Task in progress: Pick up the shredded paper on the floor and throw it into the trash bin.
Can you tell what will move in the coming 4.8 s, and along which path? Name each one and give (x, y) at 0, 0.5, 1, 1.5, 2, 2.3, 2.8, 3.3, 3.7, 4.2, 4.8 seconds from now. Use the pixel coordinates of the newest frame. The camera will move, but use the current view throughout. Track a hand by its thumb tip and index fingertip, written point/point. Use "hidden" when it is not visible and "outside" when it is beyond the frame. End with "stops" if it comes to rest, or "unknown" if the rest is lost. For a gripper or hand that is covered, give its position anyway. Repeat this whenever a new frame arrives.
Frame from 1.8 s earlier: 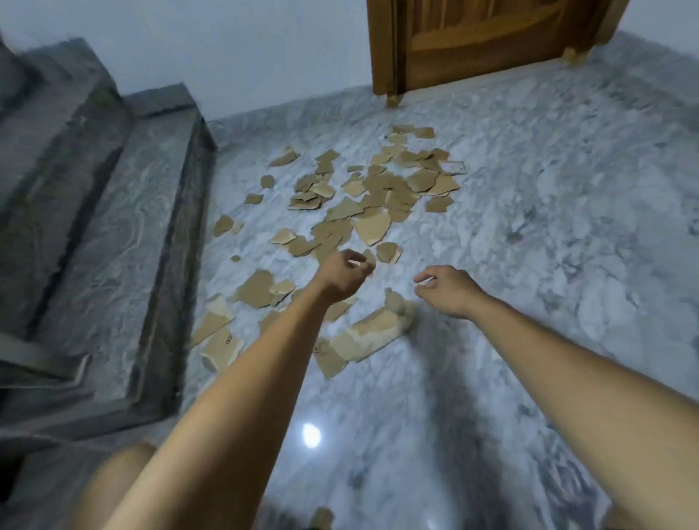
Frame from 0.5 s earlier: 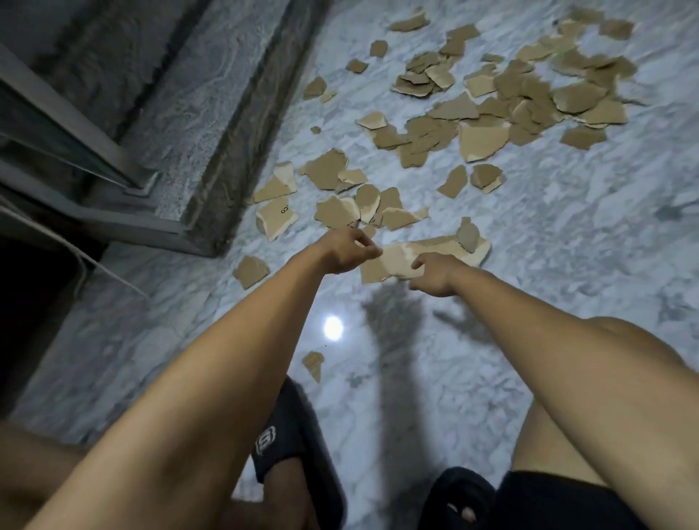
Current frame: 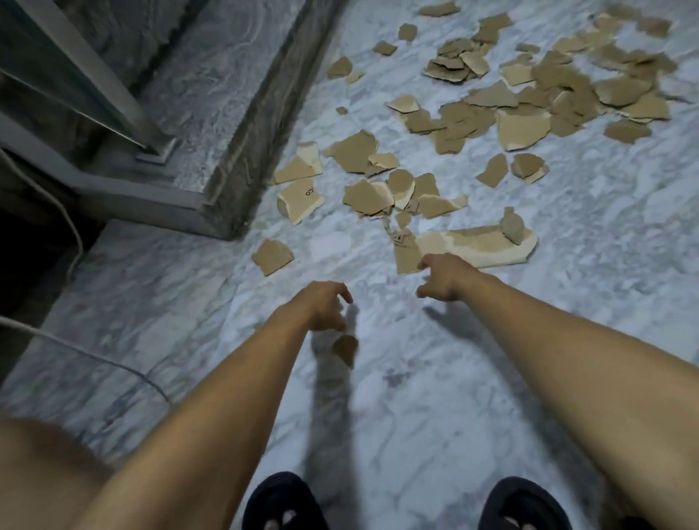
bunch of torn cardboard with printed label: (472, 246) (472, 246) (458, 247) (449, 259) (438, 275) (468, 257) (409, 261) (436, 246) (396, 234) (410, 223) (421, 222)
bunch of brown cardboard scraps: (345, 350) (329, 309) (292, 260) (417, 240) (410, 244) (392, 210) (385, 198) (376, 181) (306, 180) (320, 182) (379, 179)
left hand: (350, 332)/(351, 304) (341, 318)/(330, 316) (296, 266)/(284, 266) (410, 261)/(398, 251) (408, 275)/(408, 255) (403, 247)/(392, 238) (387, 239)/(384, 219) (380, 221)/(370, 212) (322, 202)/(298, 203) (330, 208)/(322, 195) (389, 214)/(386, 202)
right hand: (416, 293)/(421, 267) (394, 286)/(413, 259) (397, 276)/(416, 267) (476, 247)/(505, 225) (437, 260)/(493, 232) (477, 241)/(492, 243) (404, 256)/(419, 251) (430, 237)/(439, 231) (376, 219)/(398, 225) (392, 210)/(435, 200) (430, 218)/(435, 207)

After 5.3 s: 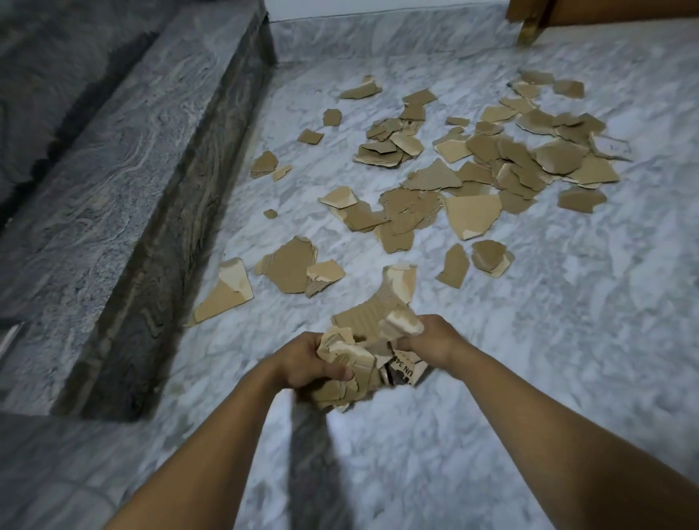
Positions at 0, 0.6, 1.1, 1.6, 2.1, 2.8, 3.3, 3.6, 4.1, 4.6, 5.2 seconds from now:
bunch of torn cardboard with printed label: (393, 333) (402, 320) (377, 340) (398, 274) (398, 283) (406, 380) (387, 333) (358, 318) (323, 305) (344, 251) outside
bunch of brown cardboard scraps: (341, 369) (294, 322) (284, 332) (289, 270) (321, 280) (321, 302) (253, 297) (255, 309) (277, 307) (310, 254) (667, 232)
left hand: (350, 378)/(351, 358) (305, 321)/(299, 310) (284, 334)/(282, 323) (287, 268)/(279, 270) (333, 275)/(303, 251) (330, 289)/(298, 277) (255, 292)/(228, 260) (254, 306)/(230, 287) (285, 307)/(281, 290) (322, 217)/(312, 218) outside
right hand: (392, 345)/(398, 335) (401, 313)/(413, 303) (355, 343)/(400, 313) (371, 271)/(414, 257) (381, 279)/(413, 245) (405, 382)/(387, 346) (364, 336)/(370, 283) (336, 317)/(352, 300) (307, 296)/(316, 281) (335, 230)/(352, 225) outside

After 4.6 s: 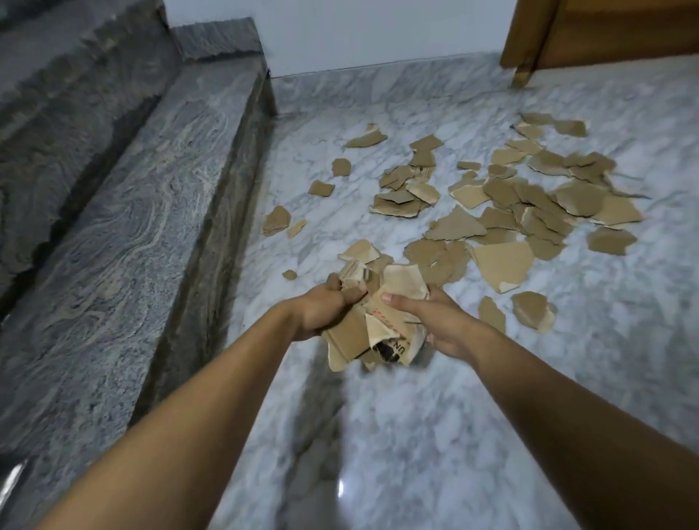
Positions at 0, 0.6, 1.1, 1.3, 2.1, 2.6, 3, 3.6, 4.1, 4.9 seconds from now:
bunch of torn cardboard with printed label: (388, 319) outside hidden hidden hidden hidden hidden hidden hidden hidden
bunch of brown cardboard scraps: (349, 322) outside hidden hidden hidden hidden hidden hidden hidden hidden
left hand: (366, 286)/(352, 285) outside unknown
right hand: (381, 300)/(393, 288) outside unknown

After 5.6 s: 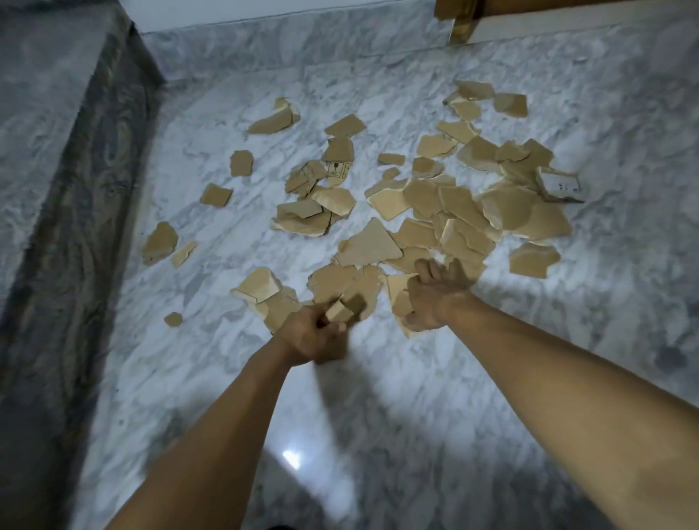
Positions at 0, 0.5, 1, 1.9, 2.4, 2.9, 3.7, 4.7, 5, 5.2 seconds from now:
bunch of brown cardboard scraps: (342, 311) (332, 317) (331, 324) (334, 330) (349, 315) (302, 308) (315, 327) (278, 321) (201, 322) (190, 332)
stack of tan cardboard scraps: (406, 303) (418, 320) (407, 331) (406, 332) (406, 332) (404, 330) (400, 329) (373, 323) (336, 300) (330, 298)
left hand: (344, 326)/(340, 315) (317, 317)/(324, 320) (340, 344)/(327, 340) (348, 342)/(318, 306) (352, 323)/(344, 303) (308, 297)/(299, 307) (324, 334)/(306, 312) (277, 326)/(273, 292) (205, 323)/(177, 286) (194, 334)/(173, 321)
right hand: (409, 316)/(421, 285) (401, 327)/(416, 277) (395, 337)/(409, 294) (394, 338)/(410, 302) (394, 339)/(414, 302) (399, 333)/(416, 300) (394, 335)/(399, 300) (371, 327)/(352, 293) (331, 311)/(329, 280) (330, 304)/(321, 270)

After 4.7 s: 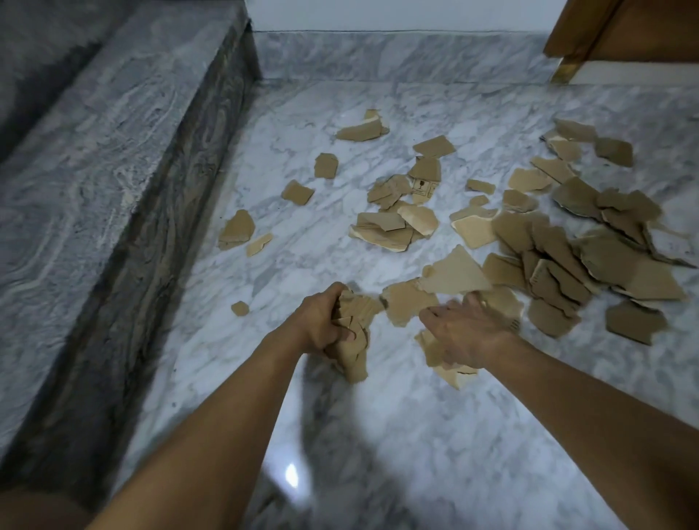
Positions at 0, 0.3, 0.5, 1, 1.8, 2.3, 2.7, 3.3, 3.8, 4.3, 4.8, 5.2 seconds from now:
bunch of brown cardboard scraps: (352, 331) (275, 317) (257, 324) (268, 327) (282, 332) (286, 341) (289, 342) (327, 305) (294, 397) (314, 397) (323, 384) (323, 380)
stack of tan cardboard scraps: (448, 353) (414, 321) (406, 317) (407, 326) (419, 252) (429, 316) (423, 315) (485, 283) (450, 331) (432, 341) stops
left hand: (349, 336)/(348, 299) (275, 318)/(254, 274) (259, 327)/(239, 309) (265, 325)/(253, 299) (278, 335)/(267, 310) (280, 342)/(266, 324) (284, 336)/(273, 326) (331, 306)/(315, 289) (294, 408)/(274, 361) (311, 404)/(305, 348) (317, 386)/(301, 338) (309, 381)/(305, 367)
right hand: (446, 358)/(428, 317) (407, 332)/(406, 298) (404, 324)/(397, 286) (409, 333)/(397, 294) (400, 252)/(396, 239) (413, 325)/(427, 283) (406, 324)/(416, 272) (464, 279)/(489, 233) (432, 334)/(439, 281) (415, 342)/(423, 295) stops

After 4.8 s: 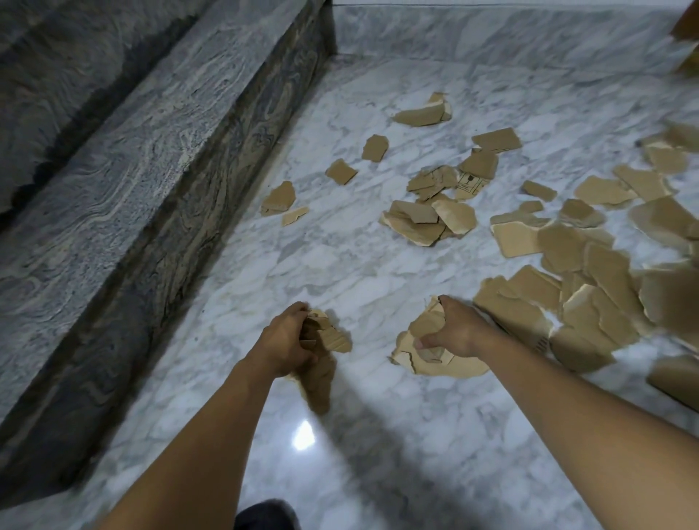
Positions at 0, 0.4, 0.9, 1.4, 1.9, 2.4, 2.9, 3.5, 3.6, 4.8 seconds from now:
bunch of brown cardboard scraps: (319, 355) (318, 352) (271, 328) (302, 375) (313, 371) (367, 328) (531, 314) (505, 334) (509, 329) (490, 298)
stack of tan cardboard scraps: (435, 344) (436, 344) (436, 346) (434, 345) (433, 345) (504, 344) (686, 406) (671, 436) (654, 406) (559, 375)
left hand: (312, 355)/(310, 309) (307, 349)/(303, 335) (270, 323)/(278, 317) (304, 373)/(295, 362) (308, 364)/(313, 337) (365, 326)/(368, 322) (537, 322)/(515, 302) (513, 335)/(513, 309) (515, 333)/(519, 310) (497, 300)/(509, 283)
right hand: (412, 340)/(439, 295) (413, 340)/(439, 295) (413, 342)/(439, 297) (412, 341)/(436, 296) (414, 341)/(437, 299) (482, 337)/(503, 293) (653, 388)/outside (637, 414)/(660, 374) (620, 390)/(638, 352) (543, 381)/(564, 339)

